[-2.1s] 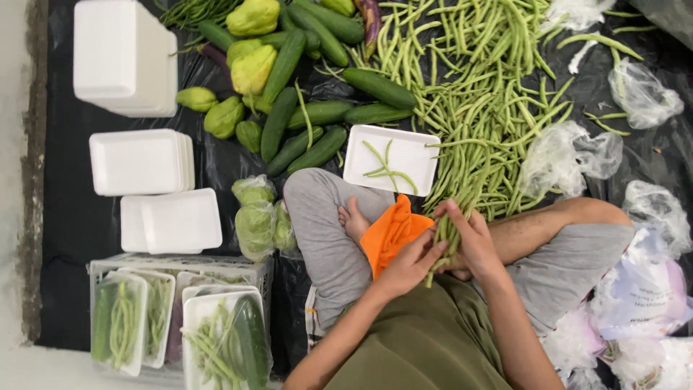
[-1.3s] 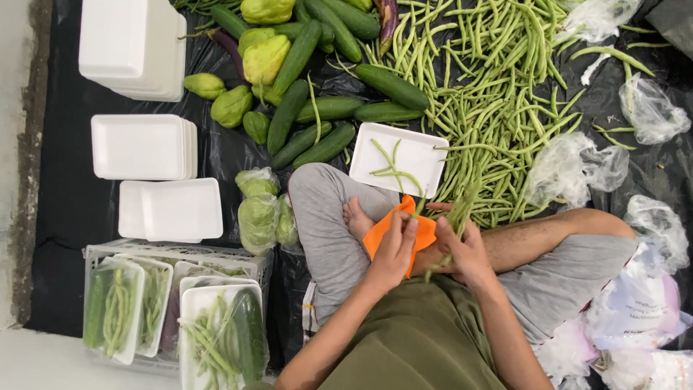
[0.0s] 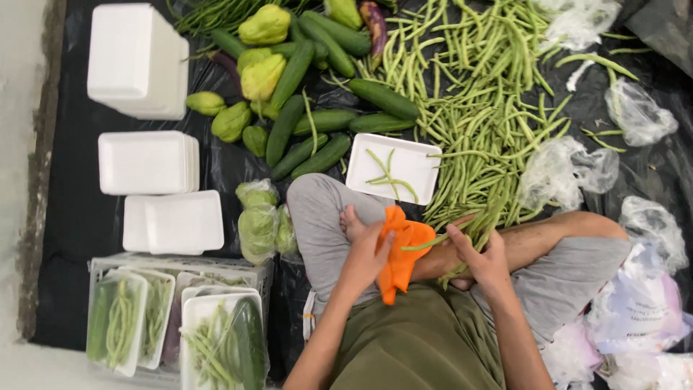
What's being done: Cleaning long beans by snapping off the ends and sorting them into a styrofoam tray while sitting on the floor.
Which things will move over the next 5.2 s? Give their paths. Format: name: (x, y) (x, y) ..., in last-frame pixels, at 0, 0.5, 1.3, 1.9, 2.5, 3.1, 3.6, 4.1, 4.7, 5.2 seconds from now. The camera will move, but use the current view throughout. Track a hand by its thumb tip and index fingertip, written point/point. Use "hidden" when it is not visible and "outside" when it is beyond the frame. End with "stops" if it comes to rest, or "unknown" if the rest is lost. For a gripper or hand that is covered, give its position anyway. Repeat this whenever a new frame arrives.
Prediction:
orange cloth: (402, 249) (379, 219) (413, 232) (432, 242) (397, 235) (422, 253) (430, 259) (395, 243) (401, 238) (417, 265)
bunch of green beans: (479, 230) (481, 225) (480, 240) (484, 248) (482, 242) (461, 247) (538, 232) (531, 238) (436, 254) (471, 248)
left hand: (395, 230)/(391, 239) (408, 248)/(392, 242) (444, 280)/(431, 273) (425, 247)/(423, 240) (371, 240)/(371, 213) (421, 257)/(426, 262) (428, 269)/(425, 268) (361, 235)/(366, 215) (410, 267)/(419, 262) (426, 259)/(425, 270)
right hand: (449, 226)/(453, 235) (451, 224)/(454, 232) (444, 261)/(450, 239) (443, 264)/(448, 253) (437, 242)/(437, 234) (434, 257)/(437, 255) (498, 240)/(499, 225) (484, 239)/(490, 233) (414, 270)/(413, 259) (446, 252)/(450, 252)

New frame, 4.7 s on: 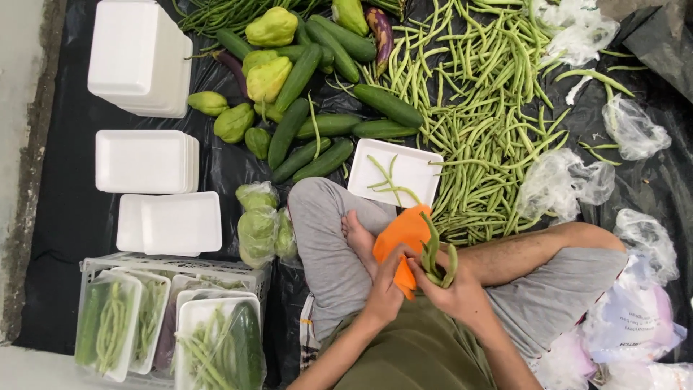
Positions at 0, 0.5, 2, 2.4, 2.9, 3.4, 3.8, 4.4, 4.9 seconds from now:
orange cloth: (403, 241) (418, 268) (399, 232) (417, 269) (430, 276) (389, 264) (398, 238) (425, 263) (414, 250)
bunch of green beans: (437, 258) (473, 252) (453, 251) (446, 255) (498, 250) (519, 246) (427, 250) (464, 246) (562, 235)
left hand: (411, 270)/(419, 265) (427, 262)/(425, 273) (404, 248)/(416, 235) (409, 256)/(419, 264) (424, 267)/(426, 276) (349, 242)/(335, 228) (373, 232)/(390, 231) (425, 262)/(420, 261) (408, 254)/(402, 241)
right hand: (415, 273)/(414, 262) (448, 256)/(451, 256) (426, 258)/(436, 269) (440, 282)/(440, 274) (477, 267)/(471, 245) (471, 251)/(481, 249) (402, 262)/(409, 262) (441, 251)/(445, 243) (516, 225)/(525, 229)

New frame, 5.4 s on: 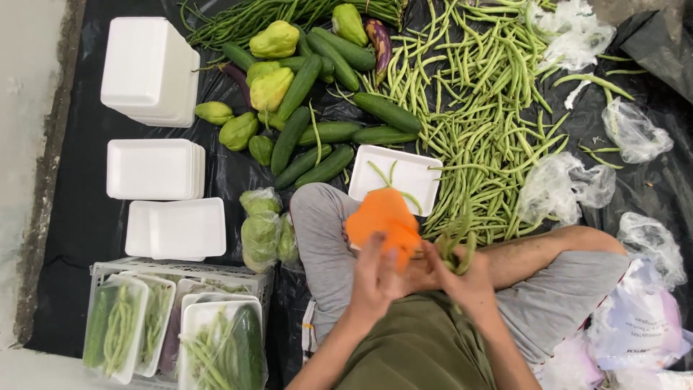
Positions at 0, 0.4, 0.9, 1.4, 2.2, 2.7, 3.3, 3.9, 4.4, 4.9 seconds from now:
orange cloth: (384, 224) (413, 250) (419, 265) (416, 273) (412, 268) (411, 258) (418, 260) (388, 253) (406, 263) (416, 273)
bunch of green beans: (457, 247) (455, 250) (466, 248) (565, 235) (449, 253) (438, 257) (477, 249) (554, 232) (442, 254) (458, 256)
left hand: (392, 258)/(399, 239) (406, 275)/(413, 252) (412, 276)/(424, 267) (411, 282)/(416, 268) (413, 271)/(425, 265) (408, 273)/(418, 279) (419, 272)/(425, 254) (380, 268)/(382, 247) (406, 270)/(415, 277) (412, 272)/(421, 270)
right hand: (423, 248)/(431, 269) (432, 277)/(428, 279) (441, 269)/(436, 262) (530, 233)/(528, 232) (425, 263)/(422, 272) (414, 270)/(418, 288) (452, 243)/(448, 259) (525, 229)/(521, 242) (416, 269)/(417, 277) (426, 266)/(423, 256)

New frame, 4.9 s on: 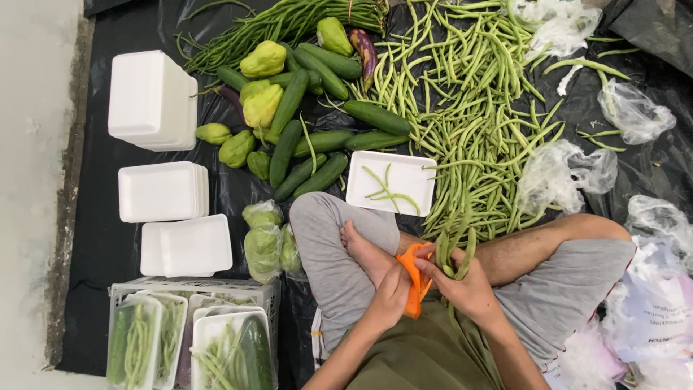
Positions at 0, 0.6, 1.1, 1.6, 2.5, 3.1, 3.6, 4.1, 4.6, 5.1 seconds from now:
orange cloth: (415, 274) (420, 271) (408, 265) (390, 232) (419, 264) (398, 271) (402, 257) (400, 262) (413, 271) (455, 317)
bunch of green beans: (455, 255) (517, 230) (549, 225) (465, 242) (503, 232) (545, 229) (443, 249) (442, 251) (458, 254) (538, 253)
left hand: (410, 274)/(420, 271) (428, 275)/(439, 256) (401, 259)/(409, 248) (383, 251)/(390, 222) (425, 272)/(426, 267) (374, 251)/(381, 249) (418, 286)/(418, 261) (411, 288)/(415, 264) (418, 288)/(421, 265) (482, 325)/(483, 288)
right hand: (423, 267)/(420, 256) (473, 242)/(474, 233) (497, 227)/(503, 221) (431, 255)/(434, 249) (464, 244)/(465, 236) (504, 238)/(506, 223) (413, 260)/(412, 252) (406, 267)/(409, 260) (424, 272)/(420, 258) (485, 281)/(480, 258)

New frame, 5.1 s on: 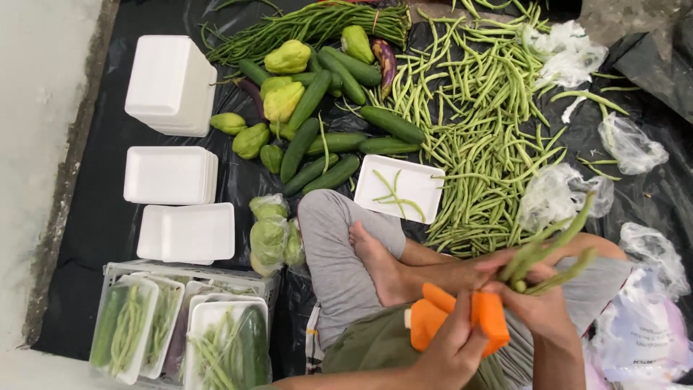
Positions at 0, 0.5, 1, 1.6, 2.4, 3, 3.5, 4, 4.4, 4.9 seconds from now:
orange cloth: (460, 320) (441, 304) (441, 291) (422, 276) (426, 276) (404, 265) (415, 264) (401, 281) (385, 280) (411, 266)
bunch of green beans: (538, 262) (459, 262) (501, 251) (496, 247) (475, 248) (477, 248) (451, 259) (501, 239) (525, 239) (441, 263)
left hand: (487, 327)/(487, 293) (433, 295)/(438, 273) (434, 286)/(438, 289) (393, 261)/(387, 239) (419, 279)/(432, 274) (377, 247)/(359, 227) (417, 272)/(419, 259) (418, 280)/(419, 283) (360, 260)/(372, 249) (407, 272)/(404, 254)
right hand: (487, 288)/(483, 265) (437, 275)/(438, 262) (461, 259)/(460, 250) (454, 255)/(465, 253) (445, 261)/(445, 256) (448, 258)/(454, 250) (429, 270)/(427, 261) (468, 249)/(471, 246) (488, 240)/(496, 242) (420, 277)/(417, 269)

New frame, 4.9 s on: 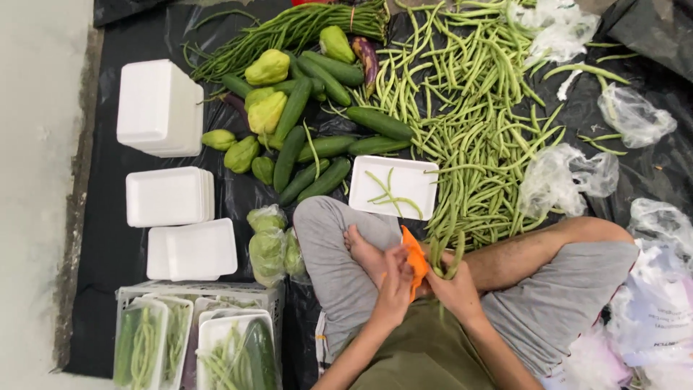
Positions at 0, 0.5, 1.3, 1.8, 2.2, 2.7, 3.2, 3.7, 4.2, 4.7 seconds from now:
orange cloth: (414, 260) (429, 282) (412, 289) (412, 288) (410, 280) (417, 289) (381, 245) (393, 256) (396, 248) (415, 284)
bunch of green beans: (446, 253) (470, 247) (451, 192) (470, 223) (450, 257) (442, 259) (449, 262) (428, 255) (428, 249) (470, 242)
left hand: (409, 267)/(407, 247) (415, 271)/(427, 277) (404, 266)/(399, 291) (403, 264)/(400, 290) (391, 250)/(376, 249) (404, 286)/(397, 277) (354, 246)/(361, 228) (398, 272)/(400, 253) (398, 261)/(405, 233) (419, 268)/(422, 270)
right hand: (426, 269)/(422, 261) (439, 254)/(440, 261) (428, 195)/(430, 207) (458, 207)/(452, 200) (438, 261)/(441, 238) (432, 260)/(426, 261) (441, 249)/(439, 234) (425, 265)/(408, 262) (415, 261)/(413, 256) (454, 259)/(446, 248)

